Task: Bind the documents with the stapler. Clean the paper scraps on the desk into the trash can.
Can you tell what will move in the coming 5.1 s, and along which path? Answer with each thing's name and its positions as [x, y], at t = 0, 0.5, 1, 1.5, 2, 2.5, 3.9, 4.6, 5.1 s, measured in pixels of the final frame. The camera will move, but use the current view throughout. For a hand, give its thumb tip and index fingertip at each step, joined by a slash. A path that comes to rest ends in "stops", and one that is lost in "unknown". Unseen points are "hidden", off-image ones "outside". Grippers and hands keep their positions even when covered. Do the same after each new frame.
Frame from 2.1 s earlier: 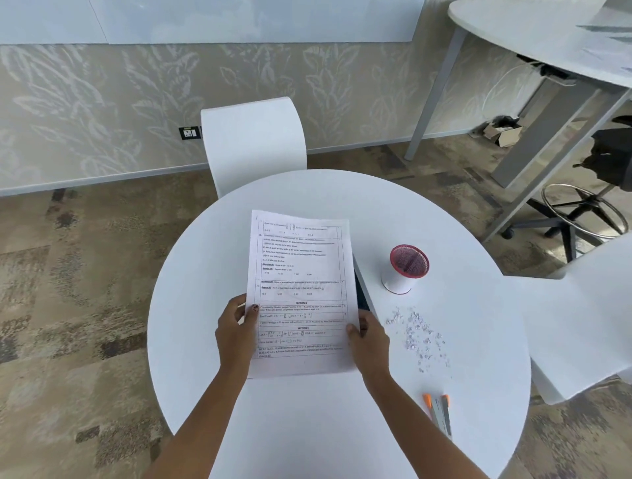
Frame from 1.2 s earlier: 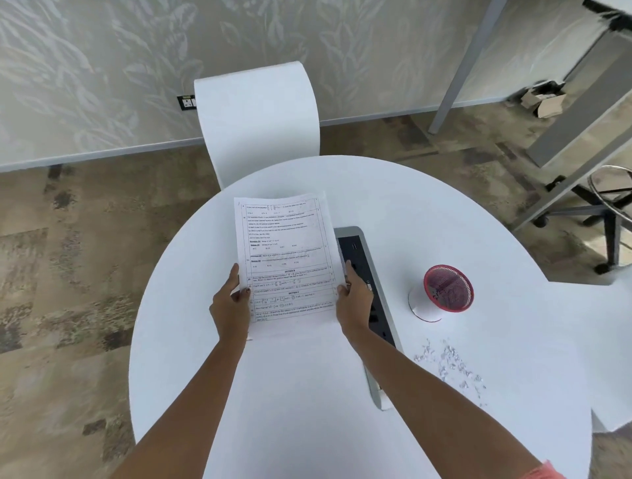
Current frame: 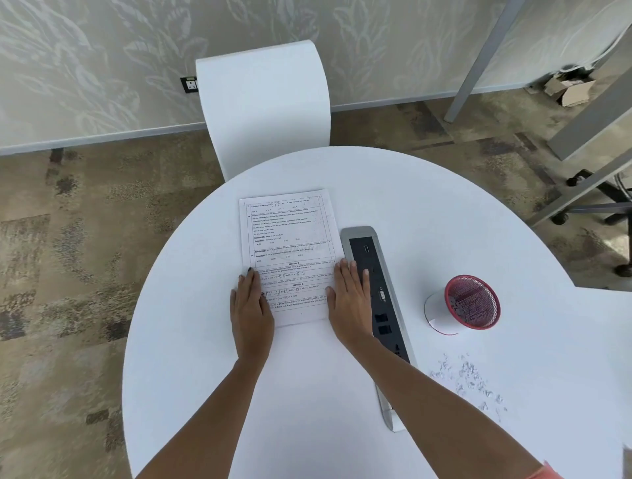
pile of small scraps: [470, 383] [470, 383] [470, 383] [470, 383] [470, 383] [470, 383] [466, 379] [446, 382] [452, 406]
left hand: [256, 297]/[254, 274] [263, 298]/[254, 276] [275, 324]/[271, 295] [320, 416]/[316, 379] [345, 467]/[340, 423] [346, 467]/[340, 420] [359, 438]/[351, 395] stops
right hand: [332, 286]/[339, 267] [331, 281]/[338, 265] [370, 326]/[365, 303] [435, 446]/[424, 421] outside/[448, 464] [495, 454]/[504, 424] [459, 426]/[491, 401] [453, 396]/[454, 360] outside/[457, 450]

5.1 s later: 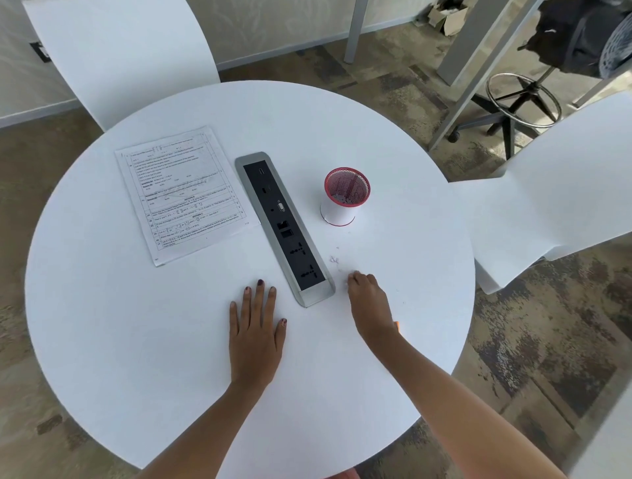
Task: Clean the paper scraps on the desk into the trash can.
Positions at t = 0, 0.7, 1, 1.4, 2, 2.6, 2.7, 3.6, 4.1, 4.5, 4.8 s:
pile of small scraps: [348, 275] [353, 283] [353, 283] [353, 283] [353, 283] [353, 283] [353, 283] [353, 283] [353, 286] [344, 283] [344, 279]
right hand: [367, 342]/[357, 306] [367, 230]/[369, 227] [365, 172]/[355, 168] [369, 177]/[359, 172] [315, 337]/[329, 297] [377, 287]/[389, 266] [405, 278]/[405, 271] [417, 275]/[400, 277] [379, 274]/[368, 281] [352, 292]/[346, 298] [353, 269]/[334, 260]

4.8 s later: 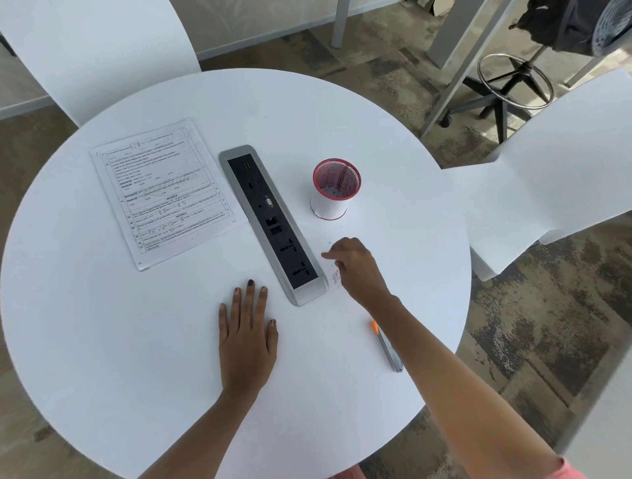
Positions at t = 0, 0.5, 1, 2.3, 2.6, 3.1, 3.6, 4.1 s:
right hand: [346, 264]/[326, 256] [362, 279]/[341, 260] [359, 257]/[340, 227] [351, 292]/[338, 256] [351, 322]/[335, 288] [353, 285]/[344, 285] [358, 192]/[355, 189] [366, 183]/[355, 178]

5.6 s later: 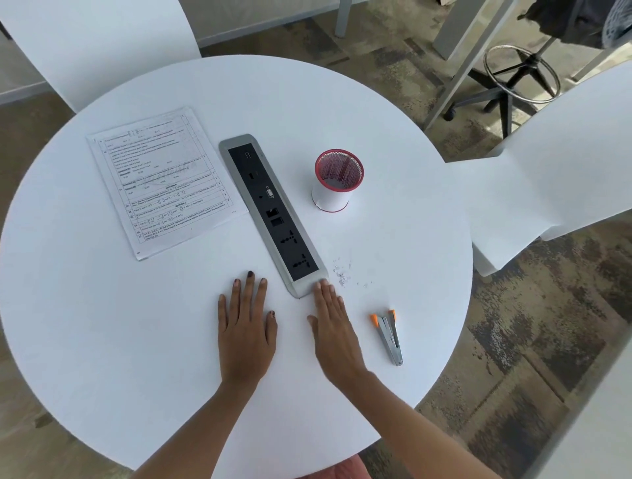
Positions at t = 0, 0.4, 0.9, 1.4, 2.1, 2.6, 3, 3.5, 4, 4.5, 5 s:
pile of small scraps: [343, 274] [343, 274] [343, 274] hidden hidden hidden [360, 278] [350, 174] hidden hidden hidden
right hand: [315, 311]/[319, 285] [331, 280]/[333, 257] [343, 305]/[375, 295] [344, 271]/[366, 244] [343, 279]/[331, 264] [363, 283]/[354, 278] [363, 270]/[362, 269] [357, 167]/[349, 163] [358, 250]/[356, 238] [346, 279]/[366, 263] [371, 289]/[360, 261]

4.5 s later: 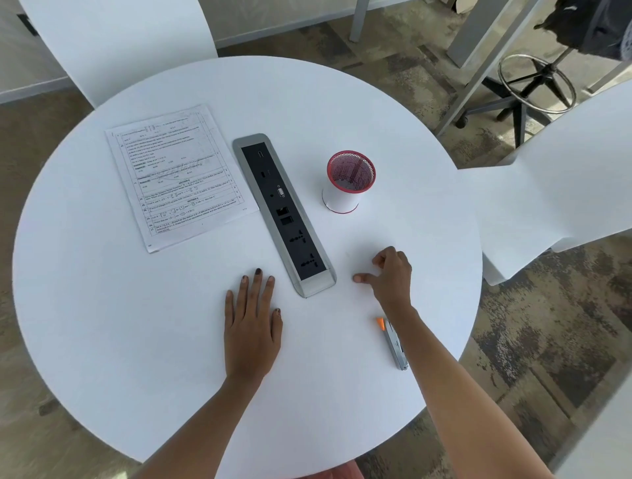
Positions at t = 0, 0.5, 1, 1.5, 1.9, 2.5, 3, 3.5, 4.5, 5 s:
right hand: [354, 281]/[374, 266] [378, 293]/[369, 264] [366, 272]/[348, 246] [370, 334]/[359, 307] [375, 294]/[357, 287] [357, 285]/[358, 281] [367, 182]/[366, 175] [369, 163]/[357, 154] [358, 244]/[345, 219] [369, 254]/[352, 238]

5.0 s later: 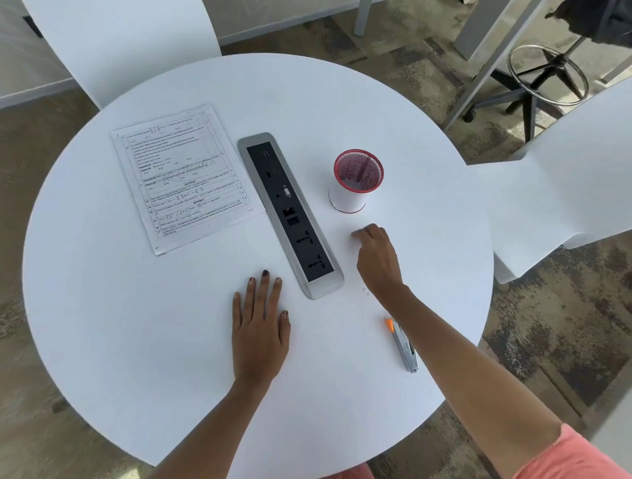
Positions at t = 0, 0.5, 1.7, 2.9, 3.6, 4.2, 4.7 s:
right hand: [377, 254]/[360, 238] [403, 297]/[386, 274] [383, 303]/[372, 295] [379, 233]/[373, 222] [377, 303]/[374, 304] [385, 297]/[380, 295] [370, 300]/[371, 301]

